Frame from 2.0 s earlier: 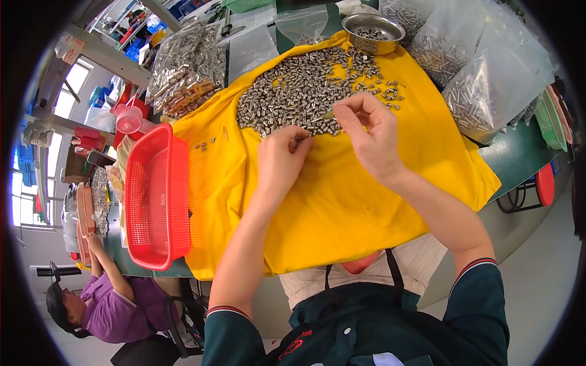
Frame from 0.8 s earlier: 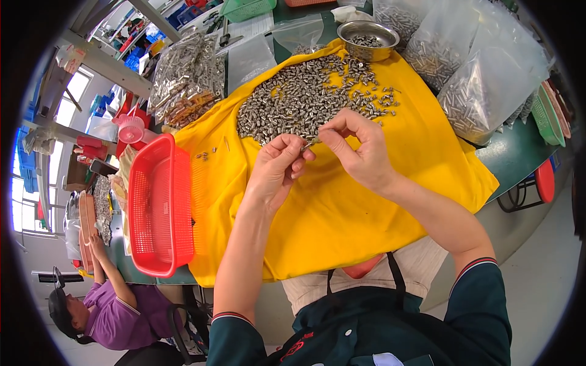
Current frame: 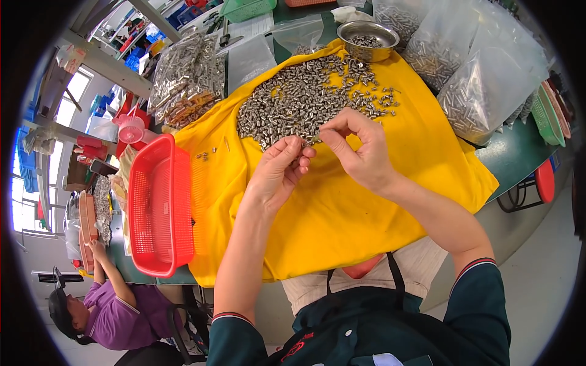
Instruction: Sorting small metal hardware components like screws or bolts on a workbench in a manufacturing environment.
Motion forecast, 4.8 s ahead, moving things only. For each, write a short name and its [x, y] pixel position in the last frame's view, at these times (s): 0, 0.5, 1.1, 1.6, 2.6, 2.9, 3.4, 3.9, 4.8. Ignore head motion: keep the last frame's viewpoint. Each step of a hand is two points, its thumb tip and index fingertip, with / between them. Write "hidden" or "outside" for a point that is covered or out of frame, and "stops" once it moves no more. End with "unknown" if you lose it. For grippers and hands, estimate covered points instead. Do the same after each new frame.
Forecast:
thin metal pin tool with yellowish grip: [315, 139] [324, 125] [321, 127] [316, 139] [314, 140] [313, 140] [323, 126] [322, 129] [314, 139]
left hand: [292, 139]/[298, 145] [280, 135]/[285, 138] [293, 154]/[282, 156] [295, 150]/[296, 144] [290, 141]/[298, 140] [293, 142]/[298, 142] [280, 139]/[280, 142] [288, 141]/[290, 139] [292, 144]/[299, 141]
right hand: [321, 136]/[327, 137] [330, 122]/[332, 123] [326, 123]/[329, 124] [323, 133]/[327, 134] [320, 136]/[326, 138] [321, 138]/[325, 139] [330, 122]/[330, 125] [327, 127]/[330, 128] [322, 138]/[325, 138]

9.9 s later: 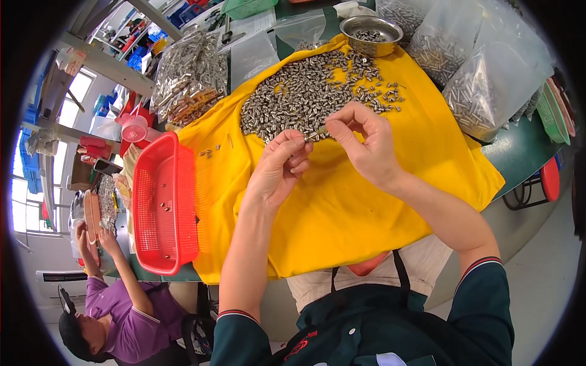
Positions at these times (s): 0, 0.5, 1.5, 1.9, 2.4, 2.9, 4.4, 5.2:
thin metal pin tool with yellowish grip: [320, 130] [318, 131] [319, 130] [322, 128] [317, 133] [316, 128] [330, 113] [314, 136]
small silver metal part: hidden hidden [311, 135] [310, 132] [306, 138] [301, 135] [219, 182] [219, 182]
left hand: [298, 139]/[296, 139] [300, 137]/[305, 134] [305, 141]/[299, 134] [307, 140]/[300, 134] [302, 144]/[298, 140] [294, 136]/[292, 137] [269, 151]/[265, 144] [290, 145]/[295, 144]
right hand: [327, 127]/[329, 128] [324, 128]/[326, 130] [325, 122]/[327, 131] [327, 119]/[328, 136] [323, 126]/[325, 138] [325, 120]/[322, 126] [335, 107]/[336, 118] [322, 132]/[326, 132]

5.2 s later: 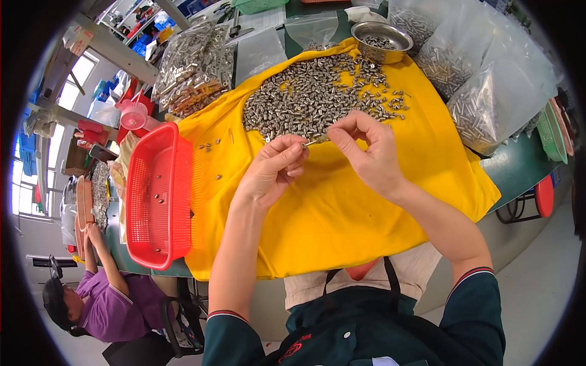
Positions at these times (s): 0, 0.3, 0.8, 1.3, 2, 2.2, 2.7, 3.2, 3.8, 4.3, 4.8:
thin metal pin tool with yellowish grip: [320, 138] [319, 142] [327, 130] [319, 138] [331, 125] [328, 127] [321, 138] [325, 131] [318, 142] [315, 140] [329, 125]
left hand: [295, 145]/[299, 145] [298, 148]/[300, 146] [295, 141]/[299, 139] [293, 140]/[303, 140] [278, 137]/[277, 142] [290, 147]/[284, 145] [291, 143]/[294, 146] [294, 142]/[299, 144] [292, 141]/[300, 141] [291, 140]/[294, 143] [133, 164]/[133, 160]
right hand: [329, 134]/[332, 135] [326, 139]/[330, 139] [331, 132]/[336, 134] [327, 138]/[331, 137] [337, 122]/[337, 126] [335, 123]/[335, 127] [329, 134]/[333, 137] [330, 130]/[333, 134] [325, 140]/[332, 142] [323, 140]/[328, 141] [336, 122]/[336, 127]

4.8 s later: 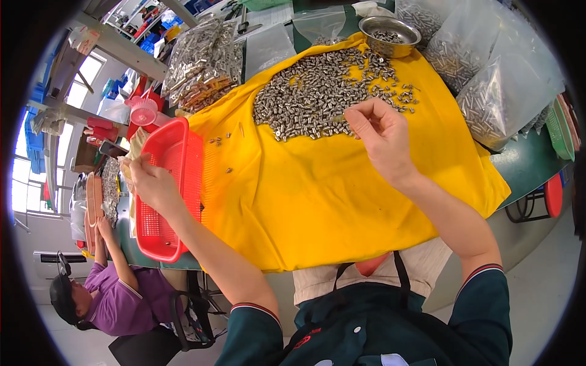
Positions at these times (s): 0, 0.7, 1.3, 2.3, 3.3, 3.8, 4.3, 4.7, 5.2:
thin metal pin tool with yellowish grip: [339, 118] [338, 121] [336, 124] [327, 135] [329, 133] [331, 131] [337, 122] [330, 133] [326, 137]
small silver metal part: hidden hidden [302, 129] [318, 139] [314, 137] [314, 136] hidden hidden hidden
left hand: [145, 157]/[144, 154] [277, 137]/[273, 132] [289, 135]/[286, 130] [305, 139]/[307, 139] [301, 133]/[307, 138] [295, 130]/[301, 133] [290, 142]/[282, 144] [302, 137]/[306, 139] [304, 142]/[307, 143]
right hand: [345, 115]/[346, 120] [344, 118]/[345, 122] [343, 124]/[345, 125] [335, 135]/[337, 135] [336, 133]/[342, 134] [339, 129]/[343, 131] [345, 119]/[347, 121] [337, 130]/[342, 132] [333, 136]/[337, 138]

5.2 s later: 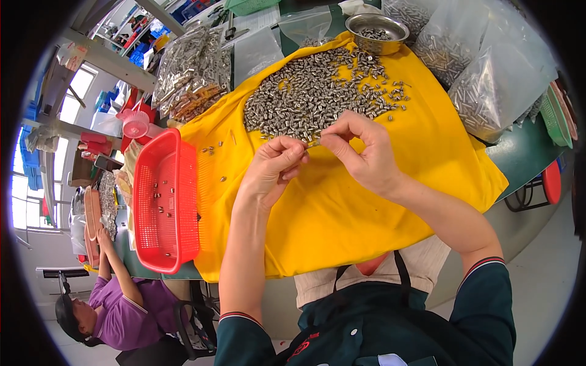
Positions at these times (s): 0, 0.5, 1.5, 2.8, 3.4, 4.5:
thin metal pin tool with yellowish grip: [316, 141] [318, 138] [328, 122] hidden [332, 122] [333, 117]
small silver metal part: hidden hidden hidden [309, 138] [297, 134] hidden
left hand: [295, 147]/[297, 148] [290, 136]/[297, 140] [283, 133]/[283, 137] [297, 142]/[300, 138] [288, 137]/[291, 131] [286, 131]/[288, 136]
right hand: [323, 140]/[327, 141] [326, 135]/[331, 136] [335, 118]/[336, 122] unknown

